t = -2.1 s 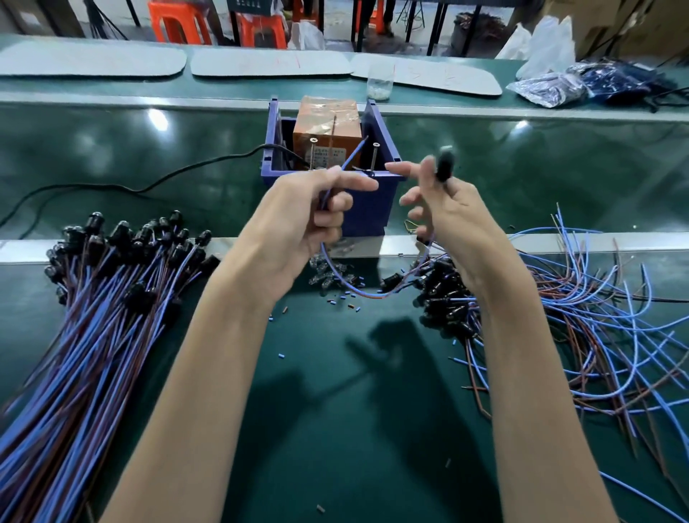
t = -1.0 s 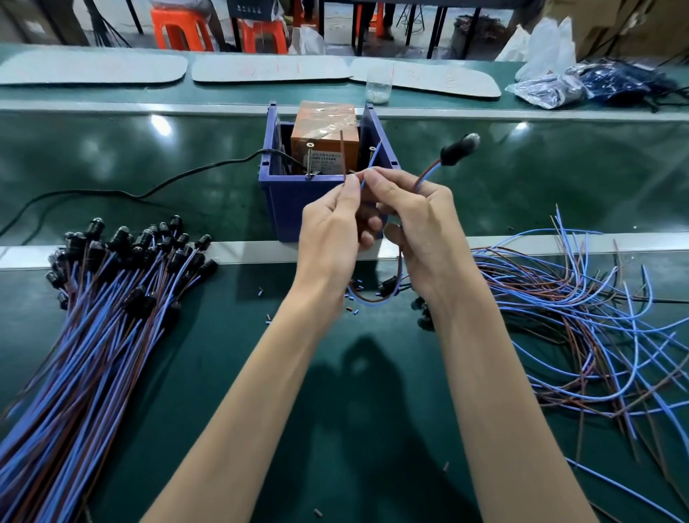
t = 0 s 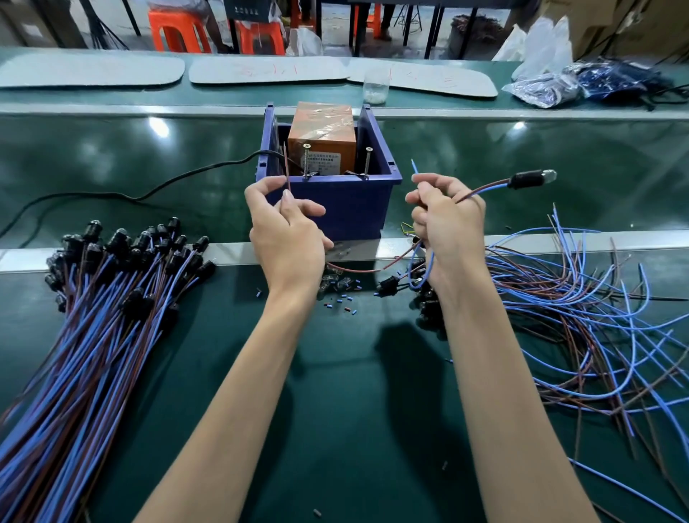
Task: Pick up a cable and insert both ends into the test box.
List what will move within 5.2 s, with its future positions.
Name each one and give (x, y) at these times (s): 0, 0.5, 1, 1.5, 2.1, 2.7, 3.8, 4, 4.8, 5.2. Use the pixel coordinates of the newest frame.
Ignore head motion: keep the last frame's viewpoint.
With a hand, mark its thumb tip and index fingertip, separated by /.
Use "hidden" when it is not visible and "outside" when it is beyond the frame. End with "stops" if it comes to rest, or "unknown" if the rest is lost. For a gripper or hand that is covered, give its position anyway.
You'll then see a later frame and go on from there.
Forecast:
blue and brown cable with black bulb socket: (416, 250) (415, 248) (393, 254) (398, 251) (401, 251) (402, 250) (402, 250) (402, 250) (395, 263) (385, 259)
left hand: (279, 194)/(288, 185) (278, 189)/(295, 184) (291, 190)/(303, 177) (288, 199)/(304, 181) (277, 200)/(301, 183) (275, 204)/(302, 189) (276, 200)/(303, 187) (275, 200)/(302, 187) (313, 187)/(331, 189) (383, 202)/(400, 231)
right hand: (421, 189)/(416, 180) (428, 191)/(418, 173) (396, 192)/(378, 181) (398, 196)/(379, 184) (401, 196)/(383, 185) (402, 198)/(383, 187) (401, 197)/(383, 187) (401, 199)/(384, 188) (398, 186)/(369, 198) (462, 123)/(398, 194)

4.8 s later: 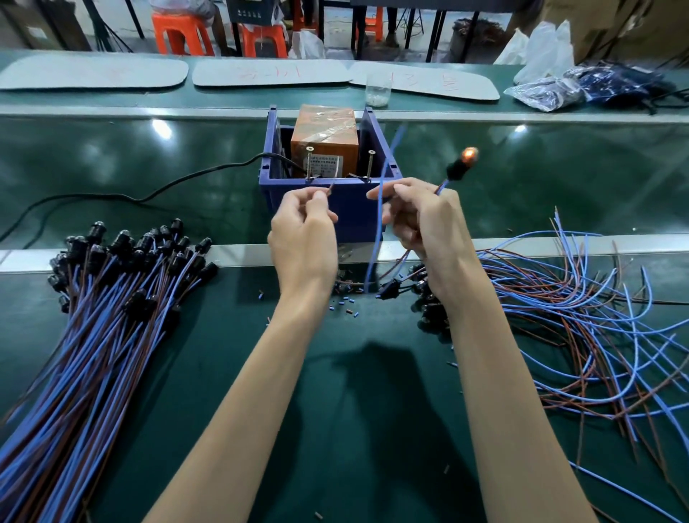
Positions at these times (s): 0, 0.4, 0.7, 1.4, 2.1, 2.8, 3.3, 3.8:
blue and brown cable with black bulb socket: (396, 265) (386, 262) (401, 206) (512, 206) (481, 201) (497, 258) (649, 156) (517, 270)
left hand: (315, 189)/(333, 192) (385, 204)/(402, 233) (407, 221)/(416, 198) (441, 233)/(432, 209) (425, 236)/(428, 226) (416, 264)/(418, 257) (391, 242)/(397, 242) (301, 239)/(290, 230)
right hand: (399, 189)/(370, 200) (463, 127)/(399, 196) (472, 118)/(447, 141) (472, 202)/(430, 171) (471, 200)/(429, 197) (414, 274)/(415, 282) (541, 131)/(566, 91) (439, 271)/(450, 250)

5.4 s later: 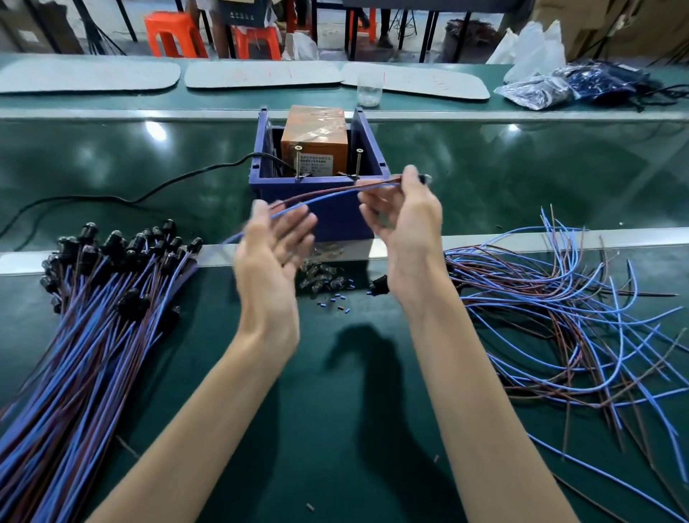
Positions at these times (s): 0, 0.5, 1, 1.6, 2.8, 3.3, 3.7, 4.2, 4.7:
blue and brown cable with black bulb socket: (312, 197) (358, 260) (400, 206) (384, 262) (413, 316) (415, 310) (408, 328) (410, 335) (404, 333)
left hand: (260, 205)/(291, 205) (278, 233)/(292, 226) (401, 248)/(445, 265) (249, 210)/(288, 222) (372, 209)/(387, 230) (383, 218)/(398, 205) (378, 210)/(394, 223) (385, 226)/(409, 244) (373, 217)/(382, 236)
right hand: (406, 169)/(389, 180) (479, 187)/(487, 192) (533, 144)/(536, 167) (496, 160)/(523, 182) (393, 175)/(398, 179) (440, 145)/(448, 147) (392, 192)/(400, 187) (383, 217)/(387, 212) (389, 217)/(395, 217)

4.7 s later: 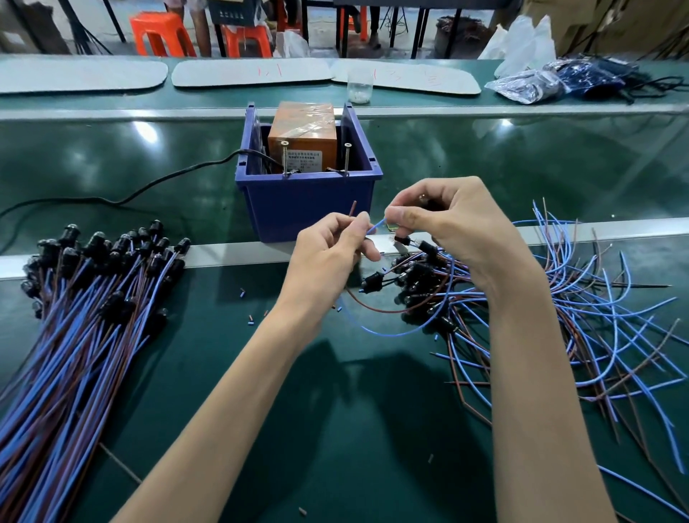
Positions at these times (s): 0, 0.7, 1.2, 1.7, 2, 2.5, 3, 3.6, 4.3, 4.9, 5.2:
blue and brown cable with black bulb socket: (398, 331) (380, 347) (355, 347) (363, 349) (369, 352) (368, 343) (369, 345) (360, 336) (352, 334) (342, 327) (353, 331)
left hand: (364, 213)/(373, 232) (345, 231)/(362, 246) (325, 232)/(341, 249) (332, 237)/(349, 256) (354, 246)/(361, 278) (351, 234)/(368, 247) (354, 226)/(360, 246) (353, 223)/(360, 236) (349, 222)/(358, 231) (313, 214)/(323, 222) (315, 202)/(321, 216)
right hand: (380, 213)/(387, 212) (370, 225)/(375, 240) (360, 233)/(365, 245) (352, 227)/(359, 231) (349, 239)/(355, 243) (359, 230)/(365, 239) (359, 228)/(366, 238) (356, 220)/(358, 229) (359, 219)/(360, 232) (375, 218)/(377, 230) (370, 244)/(367, 237)

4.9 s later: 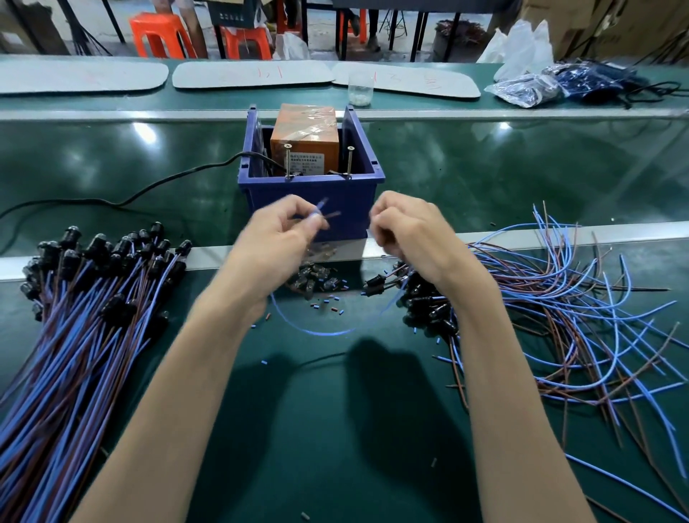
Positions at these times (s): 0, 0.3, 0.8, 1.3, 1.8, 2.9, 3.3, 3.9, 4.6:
blue and brown cable with black bulb socket: (344, 331) (355, 335) (360, 301) (363, 312) (362, 295) (355, 272) (380, 263) (371, 259) (355, 261)
left hand: (315, 217)/(325, 226) (317, 206)/(324, 220) (313, 195)/(330, 200) (318, 186)/(328, 194) (311, 190)/(333, 187) (276, 188)/(273, 192) (260, 213)/(268, 203) (265, 198)/(270, 190) (267, 197)/(280, 190)
right hand: (377, 221)/(380, 233) (372, 247)/(369, 241) (390, 181)/(377, 166) (431, 138)/(357, 186) (384, 156)/(327, 202) (357, 189)/(361, 188) (387, 186)/(384, 171) (388, 194)/(377, 178) (370, 199)/(358, 177)

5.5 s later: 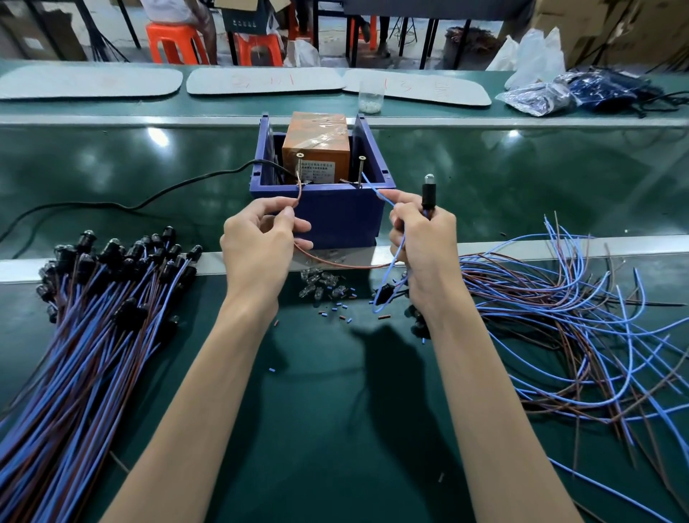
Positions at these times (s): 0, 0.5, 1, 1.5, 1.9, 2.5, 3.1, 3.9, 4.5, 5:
blue and brown cable with black bulb socket: (390, 267) (396, 267) (396, 268) (392, 269) (394, 268) (377, 300) (434, 239) (569, 219) (536, 272) hidden
left hand: (283, 209)/(299, 201) (286, 208)/(300, 200) (286, 206)/(300, 198) (288, 206)/(302, 198) (291, 206)/(305, 199) (376, 216)/(382, 240) (417, 274)/(419, 278) (411, 329)/(407, 296) (222, 259)/(198, 251) (192, 266)/(180, 254)
right hand: (397, 214)/(377, 196) (399, 217)/(408, 220) (395, 215)/(404, 219) (392, 215)/(395, 219) (392, 217)/(399, 218) (391, 202)/(368, 201) (508, 166)/(481, 183) (481, 239)/(474, 243) (465, 266)/(470, 265) (477, 208)/(480, 229)

